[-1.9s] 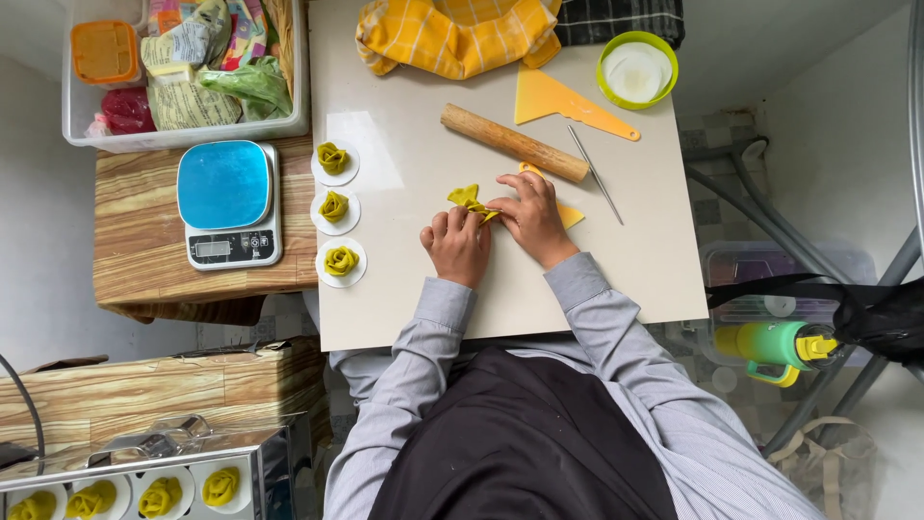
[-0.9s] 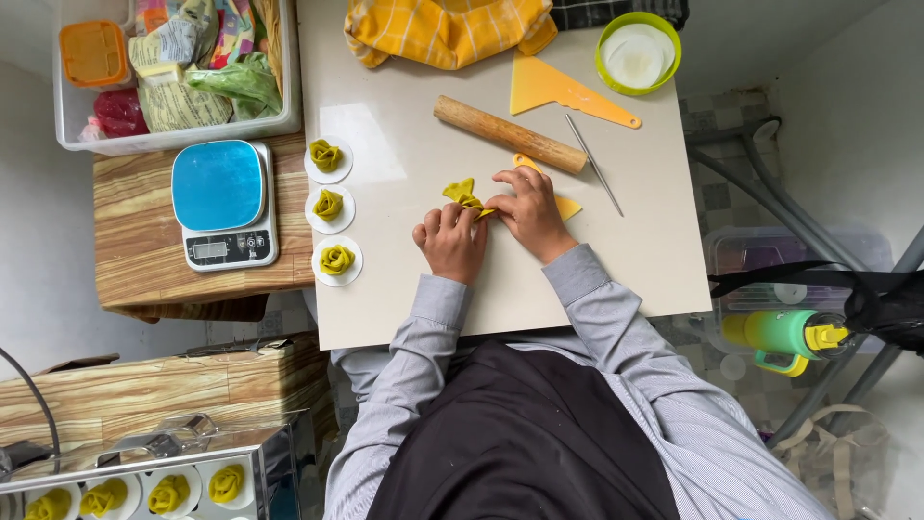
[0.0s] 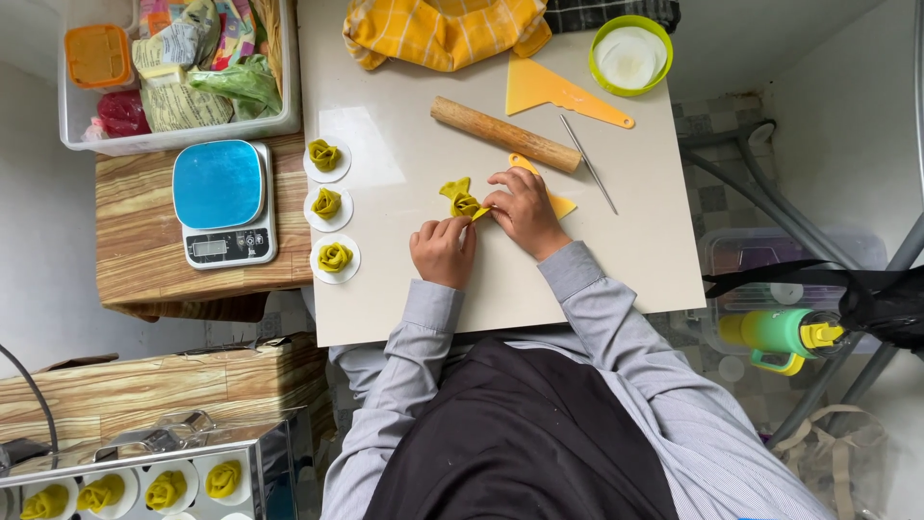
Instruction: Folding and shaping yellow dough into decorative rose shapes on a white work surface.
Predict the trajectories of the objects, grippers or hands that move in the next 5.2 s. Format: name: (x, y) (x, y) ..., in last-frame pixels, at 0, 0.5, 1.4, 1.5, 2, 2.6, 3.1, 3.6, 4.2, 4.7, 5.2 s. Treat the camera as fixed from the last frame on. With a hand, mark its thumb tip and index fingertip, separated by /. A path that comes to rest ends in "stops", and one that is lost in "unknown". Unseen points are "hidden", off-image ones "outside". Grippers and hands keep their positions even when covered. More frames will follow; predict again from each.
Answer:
left hand: (469, 223)/(466, 223) (463, 224)/(461, 224) (462, 219)/(447, 212) (462, 219)/(448, 212) (463, 220)/(453, 218) (463, 220)/(454, 220) (463, 219)/(456, 222) (462, 220)/(456, 223) (462, 221)/(457, 224) (461, 222)/(456, 224) (461, 224)/(449, 219)

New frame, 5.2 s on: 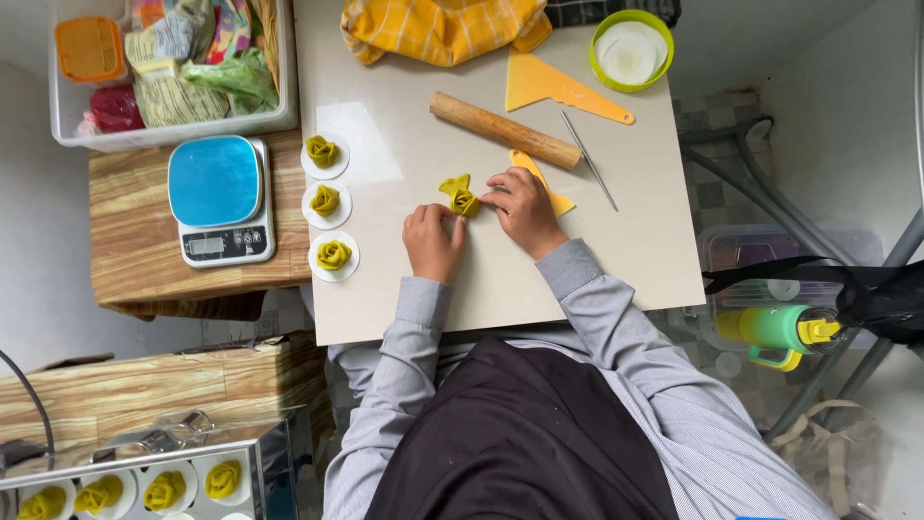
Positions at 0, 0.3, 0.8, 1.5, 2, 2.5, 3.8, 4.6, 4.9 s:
left hand: (460, 221)/(448, 216) (468, 227)/(441, 192) (470, 222)/(452, 190) (468, 217)/(449, 192) (472, 217)/(450, 194) (475, 222)/(446, 190) (482, 231)/(456, 181) (434, 199)/(432, 186) (433, 199)/(429, 198)
right hand: (494, 194)/(483, 202) (493, 196)/(483, 200) (495, 196)/(482, 199) (497, 197)/(482, 199) (496, 195)/(483, 198) (496, 196)/(483, 199) (493, 191)/(465, 187) (586, 157)/(589, 138) (605, 173)/(607, 164)

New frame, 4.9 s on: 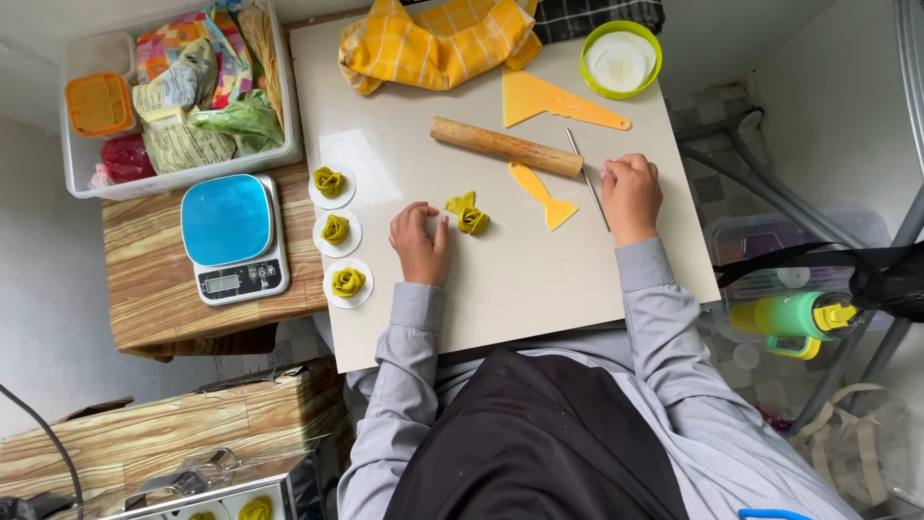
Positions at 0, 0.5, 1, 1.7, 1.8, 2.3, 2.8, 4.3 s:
thin metal rod: (589, 179) (590, 171) (489, 188) (457, 200) (458, 201) (456, 196) (451, 191) (450, 208)
right hand: (606, 177)/(608, 169) (603, 184)/(608, 183) (521, 182)/(523, 184) (476, 195)/(484, 191) (477, 194)/(486, 191) (477, 191)/(488, 190) (473, 185)/(490, 183) (469, 190)/(491, 187)

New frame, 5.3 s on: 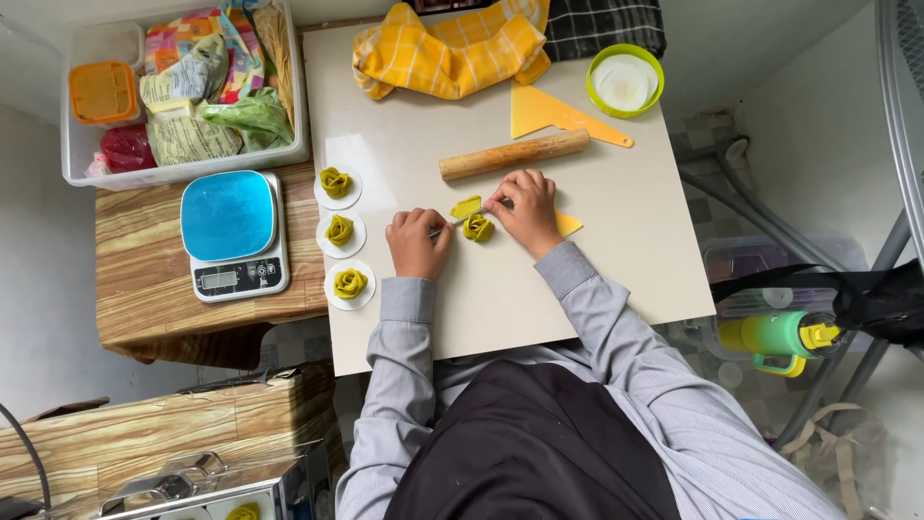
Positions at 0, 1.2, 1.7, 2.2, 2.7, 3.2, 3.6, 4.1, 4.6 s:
left hand: (449, 227)/(441, 230) (448, 224)/(440, 228) (444, 207)/(431, 216) (446, 216)/(442, 206) (460, 239)/(447, 211) (456, 234)/(440, 194) (463, 258)/(447, 216) (460, 237)/(438, 194) (467, 257)/(444, 212)
right hand: (482, 205)/(497, 204) (480, 204)/(497, 204) (480, 193)/(496, 187) (483, 203)/(480, 193) (505, 229)/(488, 196) (501, 214)/(481, 179) (510, 237)/(488, 202) (501, 215)/(479, 179) (509, 236)/(488, 200)

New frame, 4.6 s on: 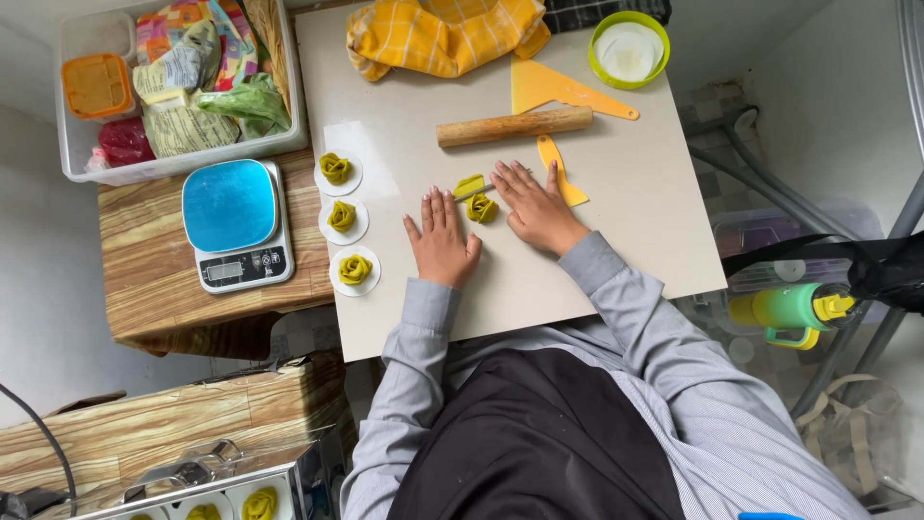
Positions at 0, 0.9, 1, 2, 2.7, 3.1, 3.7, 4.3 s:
thin metal rod: (475, 192) (475, 189) (475, 190) (468, 178) (474, 187) (467, 175) (474, 183) (468, 168)
left hand: (472, 237)/(447, 192) (463, 236)/(447, 187) (462, 234)/(448, 187) (451, 204)/(442, 160) (459, 236)/(446, 188) (451, 206)/(435, 162) (461, 226)/(443, 178) (440, 193)/(435, 164)
right hand: (514, 213)/(492, 177) (513, 212)/(488, 175) (514, 210)/(489, 174) (500, 190)/(479, 153) (512, 208)/(493, 176) (501, 186)/(481, 152) (511, 204)/(491, 170) (497, 162)/(501, 158)

